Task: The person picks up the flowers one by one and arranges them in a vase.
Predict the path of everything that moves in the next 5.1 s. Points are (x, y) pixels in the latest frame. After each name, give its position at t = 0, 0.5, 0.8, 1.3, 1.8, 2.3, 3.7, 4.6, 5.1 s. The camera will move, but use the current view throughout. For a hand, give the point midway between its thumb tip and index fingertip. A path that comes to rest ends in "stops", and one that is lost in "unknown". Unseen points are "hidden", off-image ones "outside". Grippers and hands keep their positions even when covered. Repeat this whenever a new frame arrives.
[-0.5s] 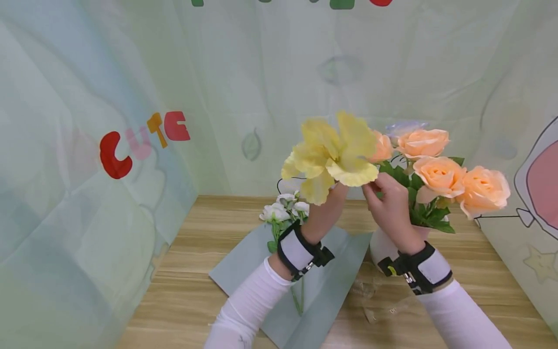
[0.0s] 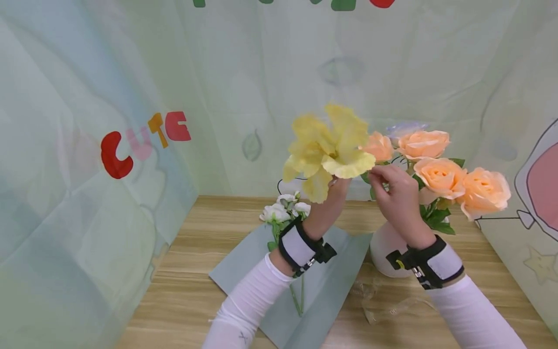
yellow iris flower: (331, 155) (337, 161) (347, 161) (356, 162) (370, 168) (378, 170) (385, 188) (382, 195) (382, 195)
right hand: (358, 173) (367, 178) (368, 186) (371, 193) (377, 201) (379, 204) (384, 205) stops

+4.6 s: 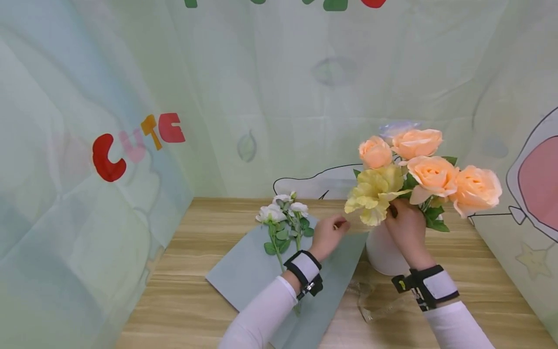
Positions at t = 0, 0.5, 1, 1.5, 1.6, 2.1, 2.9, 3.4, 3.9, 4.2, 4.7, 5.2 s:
left hand: (337, 222) (295, 231) (282, 242) (284, 251) (282, 251) (271, 251) (268, 251) stops
right hand: (377, 205) (378, 206) (378, 207) (377, 207) (377, 207) (377, 207) (377, 207) (378, 207) (377, 207) (372, 211) (344, 231) (309, 258)

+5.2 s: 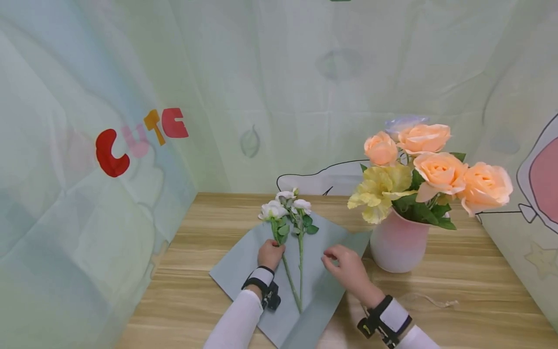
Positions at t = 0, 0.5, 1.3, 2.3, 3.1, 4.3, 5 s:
large white rose: (276, 222) (277, 220) (282, 212) (292, 208) (302, 198) (315, 201) (311, 204)
left hand: (271, 244) (272, 243) (279, 237) (291, 236) (299, 230) (313, 231) (318, 227)
right hand: (312, 255) (303, 271) (296, 280) (297, 281) (301, 278) (314, 275) (326, 262)

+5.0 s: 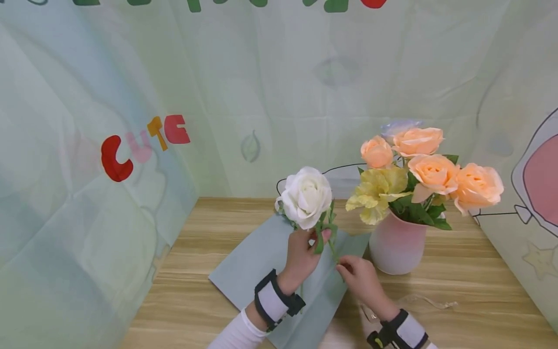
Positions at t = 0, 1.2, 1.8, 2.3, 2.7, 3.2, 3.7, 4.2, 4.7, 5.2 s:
large white rose: (310, 207) (308, 165) (328, 150) (342, 149) (350, 146) (373, 153) (389, 152) (397, 169) (401, 178) (405, 178)
left hand: (317, 228) (330, 194) (349, 181) (362, 163) (366, 161) (377, 174) (382, 178) (378, 191) (382, 194) (381, 200)
right hand: (326, 263) (348, 236) (363, 220) (378, 207) (383, 203) (384, 207) (384, 209) (385, 211) (388, 211) (390, 210)

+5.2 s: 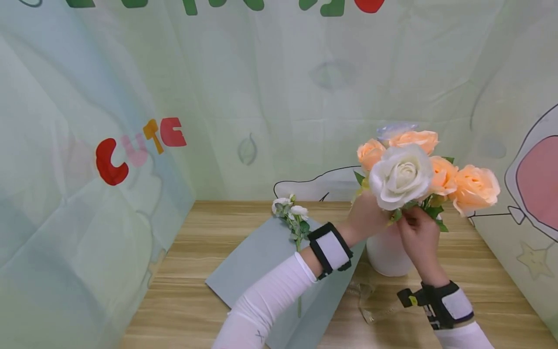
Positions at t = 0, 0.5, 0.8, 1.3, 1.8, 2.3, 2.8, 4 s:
large white rose: (402, 180) (391, 180) (391, 182) (391, 183) (389, 183) (391, 188) (388, 180) (378, 180)
left hand: (379, 201) (383, 201) (379, 204) (375, 205) (372, 204) (378, 191) (373, 186) (309, 222)
right hand: (388, 212) (387, 215) (385, 214) (388, 220) (386, 220) (383, 213) (380, 216) (377, 220)

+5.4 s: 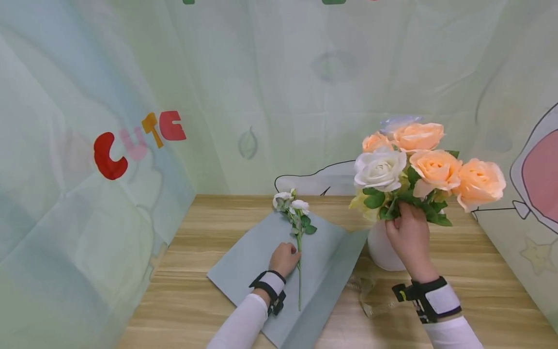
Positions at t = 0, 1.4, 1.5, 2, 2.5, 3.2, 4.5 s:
right hand: (381, 213) (382, 213) (382, 212) (382, 209) (375, 221) (314, 251) (293, 283)

